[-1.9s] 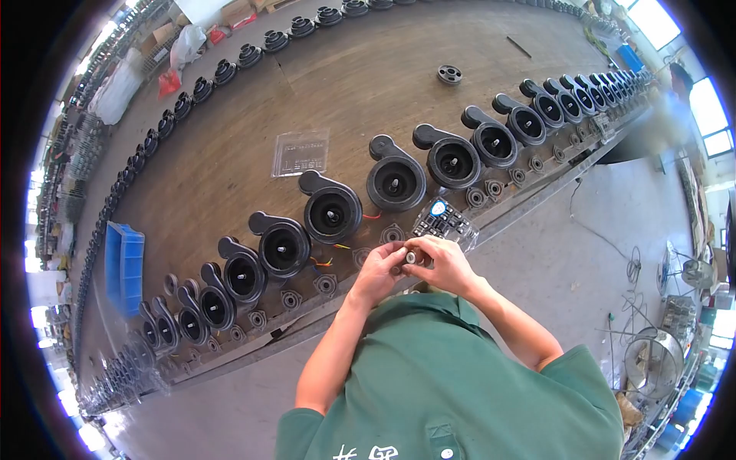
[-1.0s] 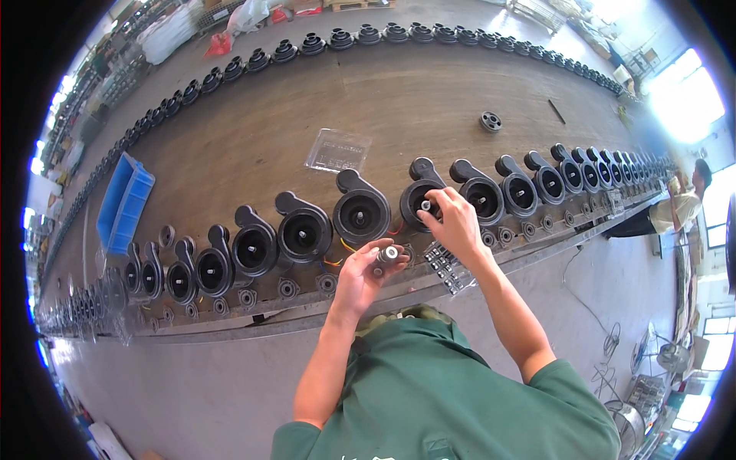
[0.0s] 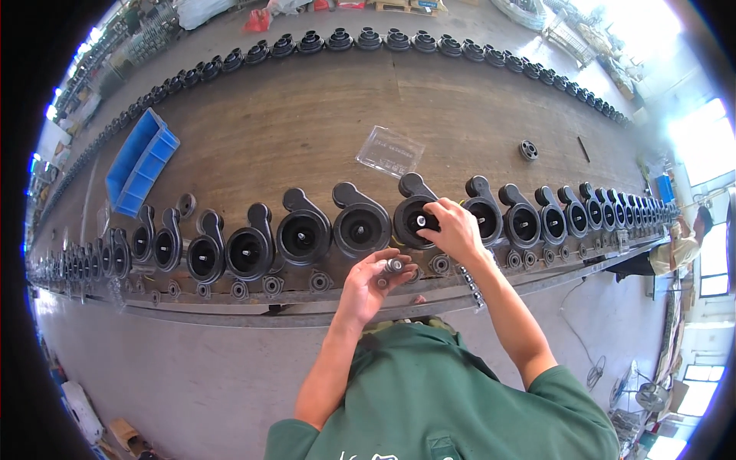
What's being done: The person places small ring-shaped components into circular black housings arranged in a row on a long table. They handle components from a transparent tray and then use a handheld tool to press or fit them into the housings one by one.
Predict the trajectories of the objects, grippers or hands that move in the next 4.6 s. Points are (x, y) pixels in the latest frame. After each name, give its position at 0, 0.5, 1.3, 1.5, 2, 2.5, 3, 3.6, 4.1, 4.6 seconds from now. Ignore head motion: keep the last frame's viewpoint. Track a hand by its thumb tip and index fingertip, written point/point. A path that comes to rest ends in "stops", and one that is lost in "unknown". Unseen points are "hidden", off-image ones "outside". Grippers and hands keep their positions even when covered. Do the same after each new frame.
handful of small seal rings: (389, 271) (369, 270) (324, 297) (307, 294) (268, 292) (262, 294) (227, 300) (201, 305) (188, 304) (195, 288)
small black and white seal ring: hidden hidden (334, 279) (311, 235) (301, 237) stops
small black and white seal ring: hidden hidden hidden hidden hidden (268, 270) (238, 255) (235, 253) hidden hidden
left hand: (383, 264)/(398, 252) (373, 261)/(384, 252) (314, 282)/(333, 274) (299, 280)/(318, 275) (262, 277)/(281, 272) (255, 279)/(274, 275) (219, 282)/(238, 279) (198, 288)/(214, 288) (184, 284)/(196, 284) (192, 269)/(203, 269)
right hand: (424, 229)/(429, 211) (390, 244)/(390, 237) (339, 289)/(333, 270) (311, 244)/(313, 229) (303, 251)/(306, 235) (275, 280)/(276, 263) (242, 269)/(245, 251) (212, 272)/(215, 258) (205, 265)/(207, 250) (210, 261)/(211, 246)

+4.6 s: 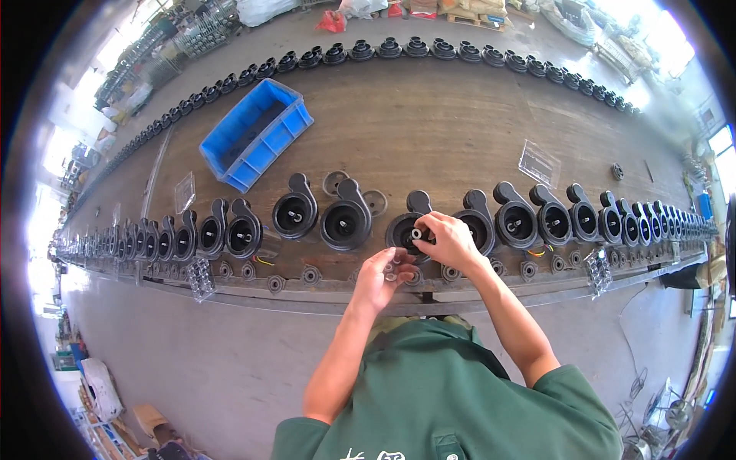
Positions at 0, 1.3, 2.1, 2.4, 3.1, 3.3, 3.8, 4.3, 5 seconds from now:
handful of small seal rings: (391, 270) (318, 285) (451, 305) (552, 319) (617, 272) (623, 262) hidden hidden hidden
small black and white seal ring: (416, 233) (348, 225) hidden hidden hidden hidden hidden hidden hidden
small white ring: hidden hidden hidden hidden hidden (623, 257) (626, 228) stops
small white-faced ring: hidden hidden hidden hidden hidden (626, 262) (639, 231) (641, 231) (649, 229)
left hand: (390, 249)/(404, 250) (317, 270)/(325, 271) (443, 288)/(462, 294) (545, 311)/(554, 313) (616, 267)/(616, 268) (622, 256)/(621, 258) (625, 227)/(620, 227) (620, 226)/(616, 227) (614, 276)/(612, 279)
right hand: (420, 241)/(423, 226) (350, 233)/(356, 219) (448, 318)/(456, 301) (556, 323)/(558, 314) (621, 274)/(620, 273) (628, 263)/(627, 261) (643, 232)/(639, 230) (644, 231)/(642, 228) (652, 229)/(650, 227)

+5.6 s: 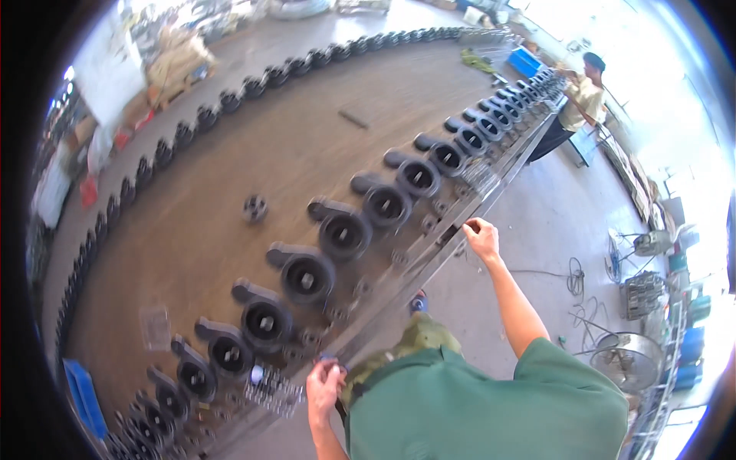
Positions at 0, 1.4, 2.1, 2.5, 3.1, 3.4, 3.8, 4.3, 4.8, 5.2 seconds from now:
clear plastic tray lid: (481, 177) (480, 184) (478, 180) (468, 192) (470, 194) (464, 195) (457, 197) (462, 185) (445, 197) (433, 161)
left hand: (336, 368)/(338, 363) (480, 199)/(468, 196) (496, 188)/(491, 181) (485, 199)/(478, 194) (493, 198)/(489, 196) (494, 198)/(490, 197) (490, 201)/(483, 194) (489, 188)/(485, 189) (480, 189)/(475, 191) (482, 157)/(487, 159)
right hand: (466, 225)/(468, 223) (494, 183)/(487, 185) (494, 182)/(487, 186) (494, 189)/(489, 191) (506, 207)/(499, 197) (497, 211)/(488, 204) (480, 200)/(470, 189) (476, 198)/(466, 186) (477, 193)/(470, 181) (474, 184)/(473, 179)

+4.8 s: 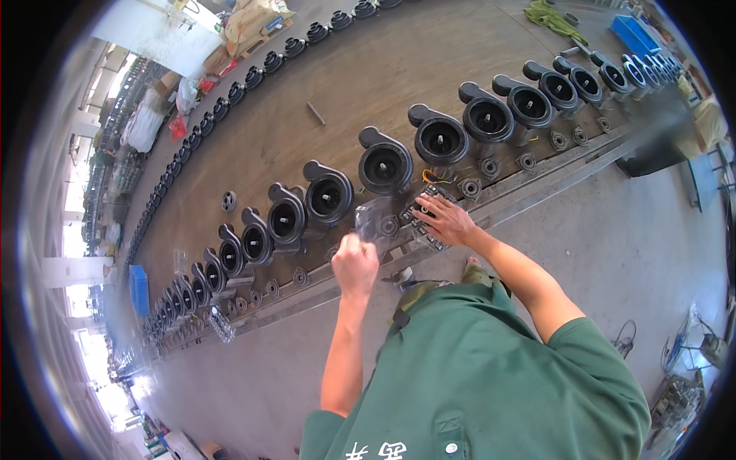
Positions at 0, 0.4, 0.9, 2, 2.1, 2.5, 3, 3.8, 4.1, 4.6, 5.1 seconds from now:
clear plastic tray lid: (374, 223) (326, 191) (325, 109) (343, 119) stops
small stack of seal rings: hidden hidden hidden hidden hidden (432, 241) (385, 247) (316, 247) (294, 219) (293, 212) (234, 276)
small white ring: hidden hidden hidden hidden hidden (408, 236) (368, 241) (310, 248) (262, 243) (264, 240) (258, 244)
left hand: (364, 242)/(360, 242) (281, 233)/(295, 233) (301, 149)/(318, 154) (421, 219)/(431, 226) (420, 216)/(432, 223) (402, 228)/(420, 224) (378, 245)/(387, 228) (311, 247)/(312, 247) (264, 244)/(266, 245) (265, 240)/(264, 246) (228, 265)/(239, 262)
right hand: (429, 226)/(417, 209) (431, 211)/(435, 203) (445, 210)/(451, 204) (439, 227)/(449, 215) (437, 230)/(446, 218) (415, 248)/(414, 224) (387, 256)/(386, 238) (316, 252)/(316, 239) (294, 221)/(296, 214) (289, 215)/(295, 207) (238, 283)/(232, 269)

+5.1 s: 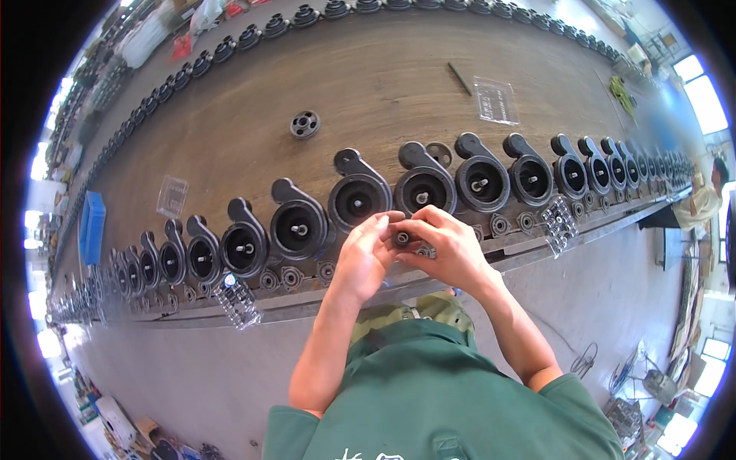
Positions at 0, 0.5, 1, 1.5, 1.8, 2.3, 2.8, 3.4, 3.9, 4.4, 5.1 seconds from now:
small stack of seal rings: (403, 238) (378, 254) (365, 198) (465, 207) (523, 215) (586, 187) (565, 172) hidden hidden hidden hidden
left hand: (382, 218)/(402, 217) (366, 256)/(371, 252) (295, 239)/(300, 235) (390, 271)/(391, 268) (451, 261)/(452, 254) (536, 193)/(535, 191) (523, 173)/(522, 170) (521, 170)/(515, 171) (525, 266)/(524, 270) (550, 243)/(545, 238) (554, 242)/(553, 234)
right hand: (408, 252)/(406, 228) (378, 257)/(385, 249) (365, 197)/(379, 197) (407, 193)/(417, 191) (522, 213)/(521, 215) (588, 187)/(585, 185) (569, 169)/(569, 165) (560, 238)/(564, 235) (558, 239)/(563, 233) (560, 237)/(562, 229) (565, 213)/(565, 207)

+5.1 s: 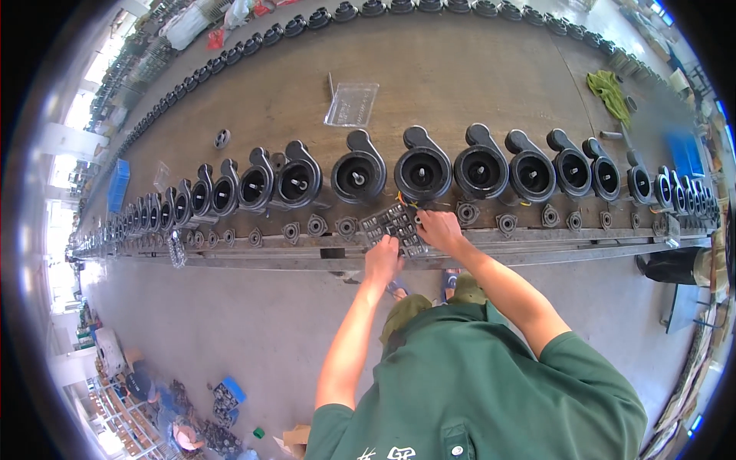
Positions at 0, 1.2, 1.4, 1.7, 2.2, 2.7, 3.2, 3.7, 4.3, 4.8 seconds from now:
small black and white seal ring: hidden (425, 231) (441, 229) (464, 229) (510, 228) (531, 224) (530, 173) (558, 184) hidden hidden
small black and white seal ring: hidden hidden hidden hidden hidden (531, 215) (587, 252) (601, 260) (601, 178) hidden
left hand: (400, 258)/(395, 248) (413, 235)/(420, 227) (433, 231)/(437, 224) (456, 231)/(459, 222) (493, 233)/(493, 223) (518, 223)/(515, 219) (524, 168)/(517, 168) (590, 237)/(597, 245) (559, 164)/(554, 156) (546, 162)/(541, 158)
right hand: (419, 227)/(423, 219) (429, 240)/(431, 225) (470, 205)/(471, 198) (476, 166)/(478, 164) (511, 232)/(505, 225) (540, 213)/(531, 215) (594, 251)/(589, 251) (602, 267)/(606, 257) (601, 185)/(602, 172) (633, 183)/(641, 171)

